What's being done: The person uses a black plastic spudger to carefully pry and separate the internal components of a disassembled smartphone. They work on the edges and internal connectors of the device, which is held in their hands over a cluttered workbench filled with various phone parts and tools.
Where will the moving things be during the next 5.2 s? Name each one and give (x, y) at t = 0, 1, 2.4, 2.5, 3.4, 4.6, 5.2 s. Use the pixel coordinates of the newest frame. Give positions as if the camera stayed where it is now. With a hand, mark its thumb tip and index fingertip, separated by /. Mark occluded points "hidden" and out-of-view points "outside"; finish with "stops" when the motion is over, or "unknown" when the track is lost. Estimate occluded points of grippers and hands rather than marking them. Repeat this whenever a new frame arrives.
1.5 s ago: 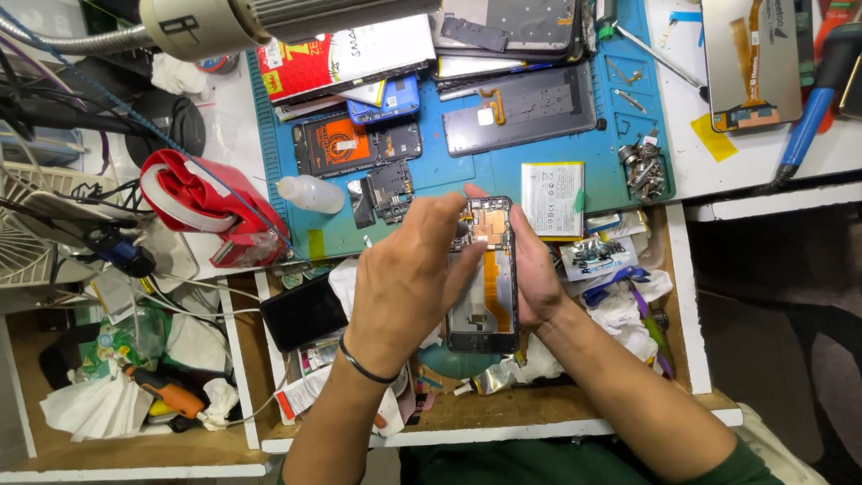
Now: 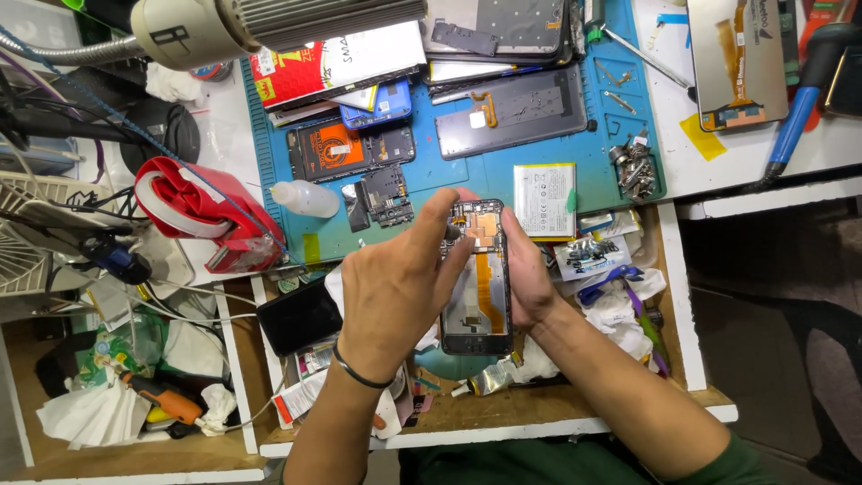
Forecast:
slim black pointed hand tool: (454, 233) (450, 239) (431, 173) (429, 173) hidden hidden (390, 227)
left hand: (469, 238)/(460, 195) (450, 250)/(459, 223) (435, 182)/(433, 180) (433, 178)/(434, 168) (424, 178)/(460, 142) (402, 188)/(406, 193) (410, 232)/(353, 198)

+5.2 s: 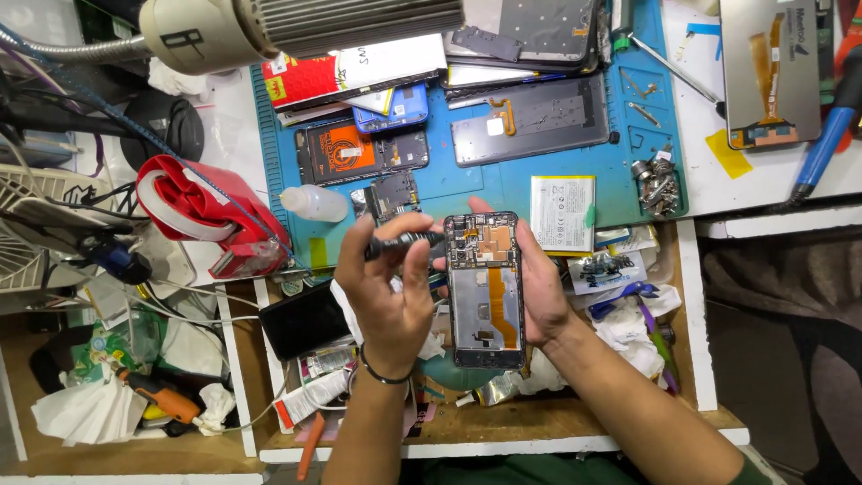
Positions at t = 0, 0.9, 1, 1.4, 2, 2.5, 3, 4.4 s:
slim black pointed hand tool: (403, 242) (432, 263) (432, 263) hidden hidden hidden hidden (456, 171)
left hand: (424, 247)/(365, 212) (449, 266)/(419, 256) (450, 264)/(417, 256) (458, 270)/(463, 271) (466, 271)/(466, 239) (467, 278)/(463, 215) (462, 266)/(468, 213) (449, 182)/(456, 163)
right hand: (519, 222)/(466, 199) (519, 219)/(467, 197) (519, 219)/(468, 197) (518, 220)/(469, 197) (520, 223)/(470, 203) (517, 217)/(451, 220) (516, 218)/(451, 228) (515, 224)/(467, 203)

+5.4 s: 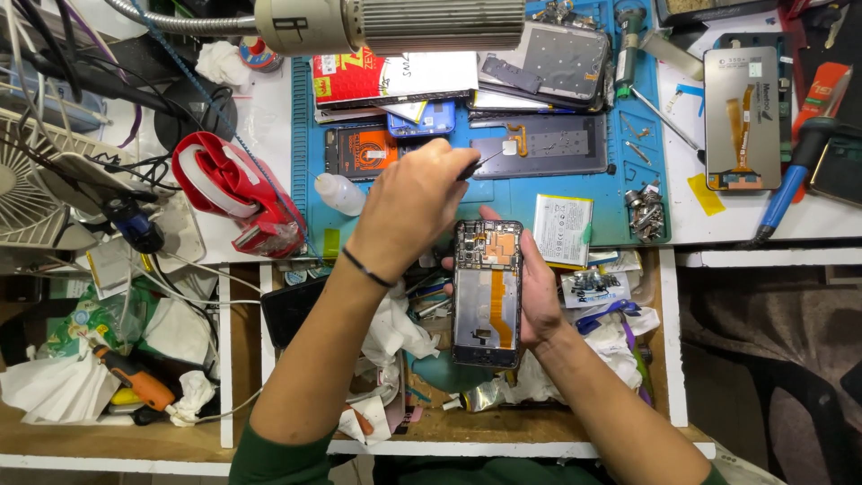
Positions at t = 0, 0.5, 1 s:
slim black pointed hand tool: (471, 168) (469, 185) (494, 206)
left hand: (459, 186)/(472, 163) (467, 194)/(478, 175) (481, 207)/(484, 207)

